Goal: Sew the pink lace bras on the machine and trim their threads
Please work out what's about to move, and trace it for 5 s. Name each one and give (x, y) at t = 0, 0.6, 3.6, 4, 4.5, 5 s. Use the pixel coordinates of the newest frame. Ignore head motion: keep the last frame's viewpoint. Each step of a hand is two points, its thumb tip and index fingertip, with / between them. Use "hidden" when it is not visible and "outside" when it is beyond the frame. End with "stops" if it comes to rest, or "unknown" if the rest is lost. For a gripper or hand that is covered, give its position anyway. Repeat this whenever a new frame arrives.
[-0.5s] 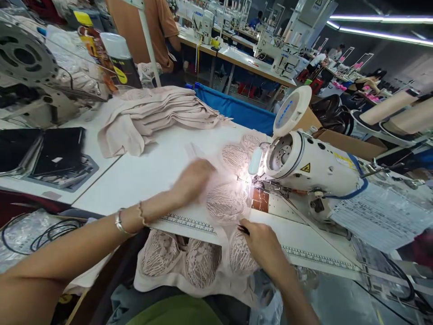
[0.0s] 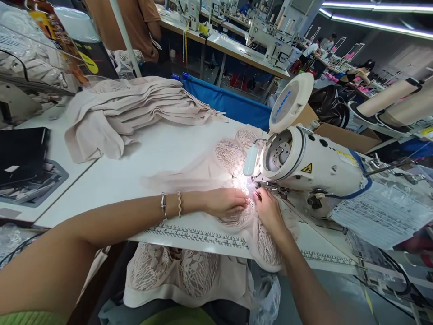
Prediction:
pink lace bra: (249, 221) (246, 224) (238, 208) (241, 206) stops
black thread snips: (258, 196) (254, 200) (255, 211) (256, 208) (257, 204) (262, 221)
left hand: (242, 209)/(246, 209) (246, 212)/(247, 194) unknown
right hand: (256, 196)/(256, 202) (253, 197)/(253, 199) (260, 211)/(250, 192) (262, 208)/(249, 192) (262, 202)/(249, 191) (270, 216)/(252, 203)

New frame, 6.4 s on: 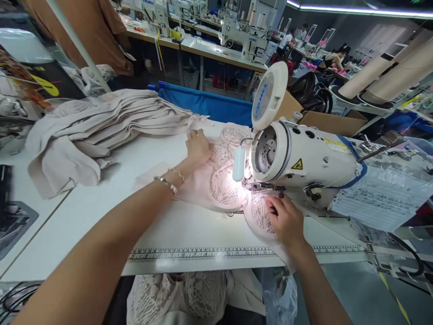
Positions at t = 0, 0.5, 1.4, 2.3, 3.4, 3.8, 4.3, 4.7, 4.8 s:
pink lace bra: (220, 147) (172, 132) (170, 290) outside hidden hidden hidden hidden outside
black thread snips: (273, 210) (211, 203) hidden hidden (263, 307) (290, 287) outside outside outside
left hand: (214, 146)/(209, 139) (132, 94)/(164, 95) (154, 251)/(177, 243) (203, 313)/(180, 324) (193, 305)/(167, 306) (192, 293)/(167, 297) (235, 298)/(206, 297) outside outside
right hand: (268, 202)/(263, 200) (212, 184)/(206, 208) (218, 218)/(211, 231) outside outside (276, 287)/(280, 301) outside outside outside

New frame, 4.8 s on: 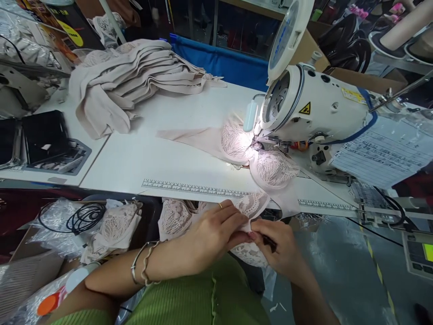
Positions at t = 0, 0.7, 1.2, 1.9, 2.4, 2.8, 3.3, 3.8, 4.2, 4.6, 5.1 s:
pink lace bra: (249, 230) (233, 220) (234, 219) (238, 231) (236, 226) (237, 227) (242, 226) (238, 228) (238, 228) (242, 224) (231, 224)
black thread snips: (269, 242) (286, 228) (280, 216) (266, 222) (280, 220) (281, 217) (287, 210) (259, 210) (263, 208) (273, 212) (323, 227)
left hand: (249, 236)/(250, 228) (216, 201)/(217, 201) (215, 197)/(217, 197) (247, 222)/(240, 230) (243, 216)/(235, 223) (243, 218)/(234, 223) (256, 213)/(251, 218) (255, 214)/(253, 219) (255, 213)/(252, 221) (248, 212)/(243, 209) (216, 213)/(216, 210)
right hand: (252, 229)/(253, 244) (268, 220)/(269, 227) (264, 207)/(265, 206) (246, 221)/(250, 220) (263, 214)/(264, 219) (264, 211)/(274, 219) (272, 202)/(266, 213) (257, 209)/(253, 208) (258, 203)/(259, 205) (261, 203)/(263, 211) (304, 217)/(299, 221)

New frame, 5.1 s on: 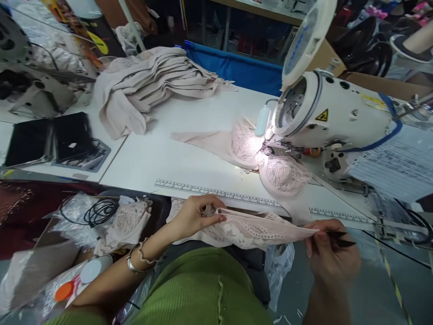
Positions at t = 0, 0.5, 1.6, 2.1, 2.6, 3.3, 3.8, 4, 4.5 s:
pink lace bra: (240, 229) (245, 226) hidden hidden (196, 285) (160, 195) stops
black thread snips: (338, 239) (294, 227) (288, 242) (245, 257) (296, 292) (286, 181) (282, 170) (280, 166) (274, 169)
left hand: (225, 216)/(225, 213) (230, 216)/(238, 207) unknown
right hand: (317, 227)/(311, 231) (278, 214)/(278, 210) (266, 240)/(264, 237) (226, 259)/(228, 251) (259, 278)/(269, 283) (279, 177)/(278, 175) unknown

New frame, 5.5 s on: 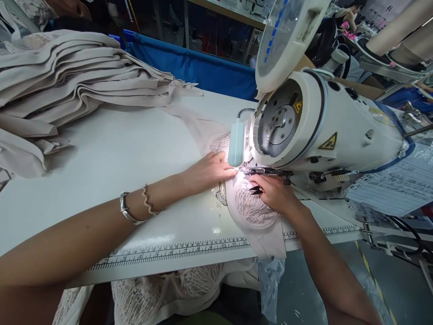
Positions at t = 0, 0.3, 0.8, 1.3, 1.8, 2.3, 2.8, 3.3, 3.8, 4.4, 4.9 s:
pink lace bra: (238, 183) (239, 183) (240, 183) (238, 187) (237, 194) (231, 196) (224, 185) (224, 178) (220, 172) (215, 164) (214, 162)
black thread snips: (256, 190) (258, 186) (257, 191) (255, 192) (253, 193) (258, 197) (256, 201) (257, 200) (257, 200) (259, 201) (260, 202)
left hand: (230, 173)/(231, 177) (228, 176)/(232, 179) (238, 198)/(240, 180) (227, 182)/(239, 178) (226, 177)/(238, 181) (237, 195)/(238, 196) (231, 177)/(229, 188) (230, 176)/(232, 182) (227, 175)/(231, 180) (236, 186)/(233, 183) (232, 186)/(241, 187)
right hand: (261, 184)/(248, 183) (258, 185)/(256, 187) (269, 186)/(244, 179) (264, 186)/(243, 177) (260, 184)/(243, 177) (262, 186)/(245, 184) (258, 187)/(239, 184) (254, 187)/(238, 184) (258, 187)/(240, 184) (253, 187)/(243, 189) (252, 187)/(245, 192)

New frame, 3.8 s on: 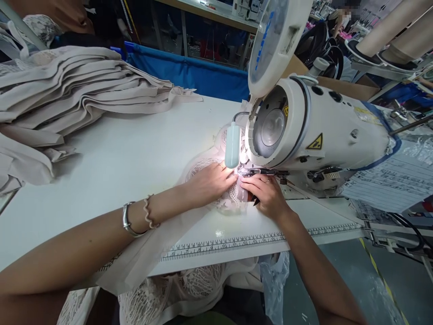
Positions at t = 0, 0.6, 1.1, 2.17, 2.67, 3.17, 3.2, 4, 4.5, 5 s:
pink lace bra: (218, 173) (213, 167) (212, 165) (188, 146) (201, 141) stops
pink lace bra: hidden hidden hidden hidden outside (195, 226) (203, 229) (219, 242) (210, 220) (205, 237)
black thread snips: (256, 200) (257, 201) (259, 202) (263, 209) (260, 228) (253, 229) (252, 229) (239, 233) (221, 230) (220, 243)
left hand: (225, 177)/(230, 181) (235, 187)/(232, 184) (230, 187)/(240, 188) (184, 137)/(176, 118) outside (153, 188)/(165, 172) (153, 188)/(165, 172) (216, 243)/(196, 263) (213, 248)/(202, 271) (195, 201)/(192, 223)
right hand: (256, 188)/(239, 185) (252, 187)/(242, 190) (250, 187)/(244, 192) (267, 199)/(247, 198) (259, 217)/(243, 217) (226, 287)/(224, 324) (223, 288)/outside (226, 227)/(232, 241) (220, 223)/(221, 232) (215, 241)/(221, 248)

